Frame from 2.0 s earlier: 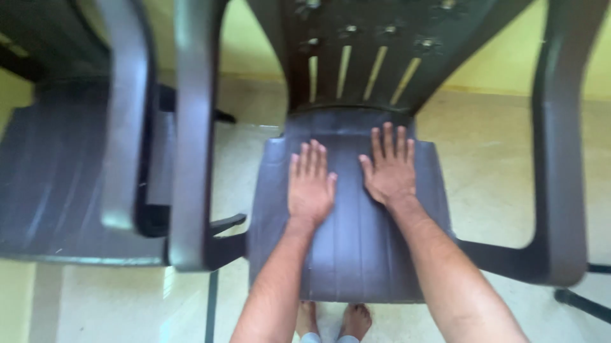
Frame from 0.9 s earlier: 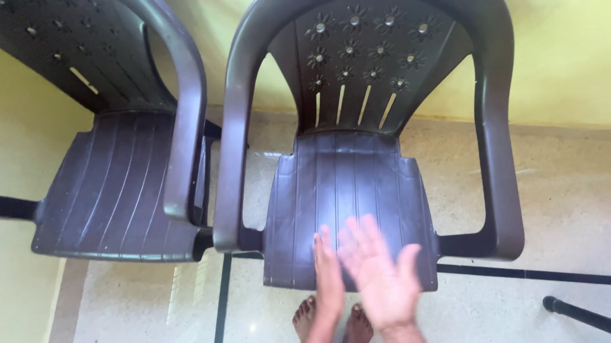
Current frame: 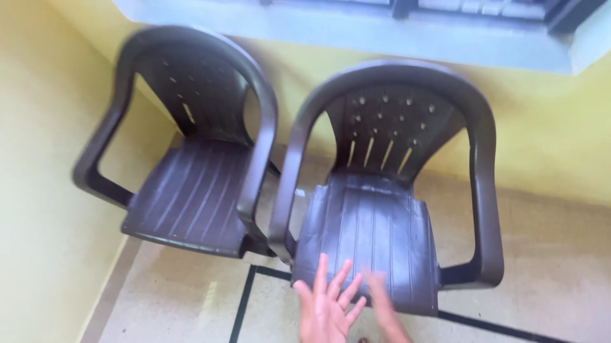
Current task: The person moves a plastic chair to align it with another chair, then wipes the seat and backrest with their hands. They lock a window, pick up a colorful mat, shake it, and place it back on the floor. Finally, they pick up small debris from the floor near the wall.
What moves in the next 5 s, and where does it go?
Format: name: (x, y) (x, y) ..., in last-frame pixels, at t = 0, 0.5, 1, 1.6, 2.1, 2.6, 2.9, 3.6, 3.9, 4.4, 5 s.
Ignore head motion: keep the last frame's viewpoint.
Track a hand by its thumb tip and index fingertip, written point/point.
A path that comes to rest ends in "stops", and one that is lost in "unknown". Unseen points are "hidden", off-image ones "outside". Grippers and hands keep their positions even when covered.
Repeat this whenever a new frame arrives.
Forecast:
dark brown plastic armchair: (370, 198) (370, 198) (373, 190) (380, 186) (380, 186) (380, 186) (380, 186) (380, 186) (380, 186) hidden hidden
left hand: (303, 284)/(324, 261) (287, 247)/(263, 226) (294, 225)/(269, 211) (266, 254)/(248, 240) (279, 284)/(259, 265) (428, 289)/(415, 247) outside/(587, 285) outside outside outside outside
right hand: (379, 271)/(367, 260) (443, 257)/(487, 239) (477, 262)/(514, 241) (457, 289)/(500, 269) (469, 322)/(499, 301) outside/(541, 323) outside outside outside outside outside

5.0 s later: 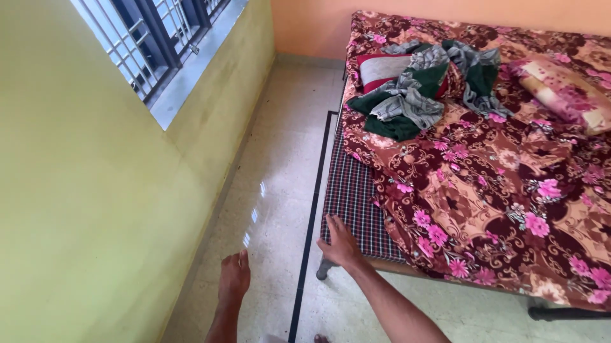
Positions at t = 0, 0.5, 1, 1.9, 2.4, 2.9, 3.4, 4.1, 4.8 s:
bunch of keys with tag: (194, 48) (194, 48) (194, 48) (194, 48) (194, 48) hidden hidden (273, 17) (292, 3)
left hand: (244, 253)/(241, 255) (232, 180)/(230, 181) (218, 127)/(215, 127) (217, 61)/(213, 65) (206, 43)/(202, 45) (200, 39)/(190, 36) (216, 43)/(212, 40) (268, 4)/outside outside
right hand: (317, 240)/(330, 215) (281, 172)/(294, 154) (258, 138)/(270, 126) (237, 72)/(241, 63) (225, 49)/(229, 41) (222, 29)/(225, 21) (243, 36)/(246, 30) (278, 8)/(276, 12) outside/(295, 3)

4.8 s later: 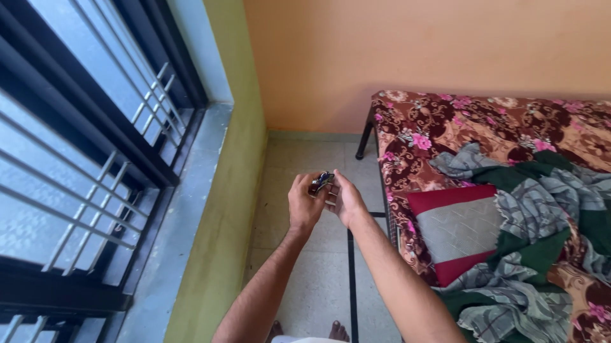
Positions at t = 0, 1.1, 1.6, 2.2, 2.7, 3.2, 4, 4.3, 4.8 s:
bunch of keys with tag: (320, 183) (389, 225) (454, 314) outside outside outside outside hidden hidden
left hand: (325, 187)/(322, 173) (387, 232)/(396, 212) (449, 310)/(460, 299) outside outside outside unknown
right hand: (337, 171)/(324, 178) (400, 225)/(400, 214) (467, 308)/(473, 288) outside outside outside unknown

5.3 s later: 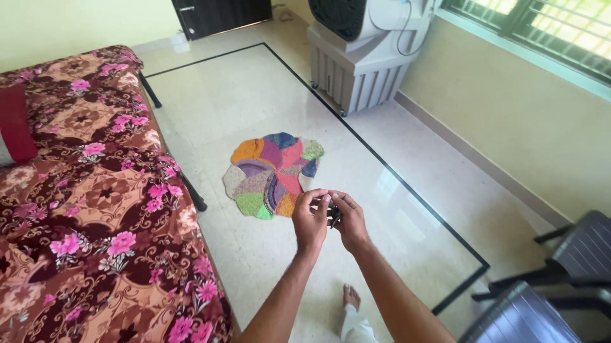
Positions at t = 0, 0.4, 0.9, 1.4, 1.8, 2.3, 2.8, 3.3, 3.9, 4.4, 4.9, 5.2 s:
bunch of keys with tag: (332, 212) (328, 134) (295, 89) (243, 40) (231, 18) outside outside outside outside outside outside outside
left hand: (328, 196)/(325, 191) (334, 134)/(324, 129) (297, 87)/(289, 84) (244, 40)/(239, 38) (233, 18)/(230, 15) outside outside outside outside outside outside outside
right hand: (337, 195)/(329, 194) (350, 120)/(331, 123) (303, 90)/(299, 90) (251, 38)/(251, 41) (234, 13)/(235, 19) outside outside outside outside outside outside outside

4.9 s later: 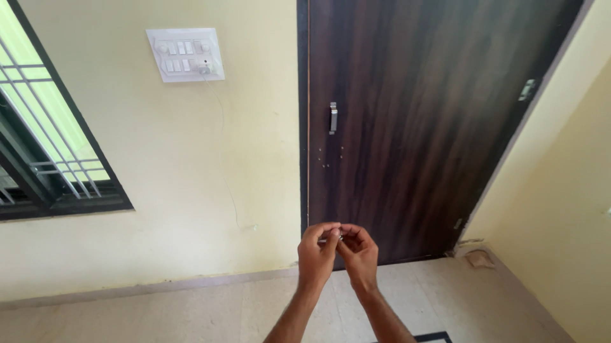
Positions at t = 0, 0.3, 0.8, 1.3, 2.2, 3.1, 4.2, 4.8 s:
bunch of keys with tag: (336, 238) (326, 195) (326, 145) (335, 102) (197, 102) (40, 130) outside outside
left hand: (336, 229)/(337, 225) (324, 185)/(326, 184) (322, 139)/(325, 138) (332, 96)/(334, 94) (179, 99)/(168, 88) (9, 133)/outside outside outside
right hand: (336, 236)/(340, 228) (323, 196)/(330, 185) (323, 149)/(328, 139) (331, 105)/(335, 96) (192, 99)/(194, 88) (32, 131)/(28, 118) outside outside

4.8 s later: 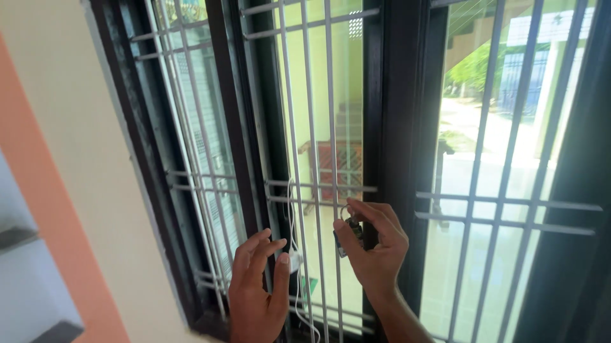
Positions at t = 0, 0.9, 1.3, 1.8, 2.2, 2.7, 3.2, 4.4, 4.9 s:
bunch of keys with tag: (347, 232) (306, 76) (313, 1) outside outside outside outside outside outside
left hand: (283, 256)/(280, 245) (262, 100)/(266, 89) (250, 58)/(249, 45) (276, 33)/(272, 17) (300, 31)/(295, 15) outside outside outside (323, 3)/outside
right hand: (339, 224)/(351, 201) (321, 63)/(333, 38) outside outside outside outside outside outside outside

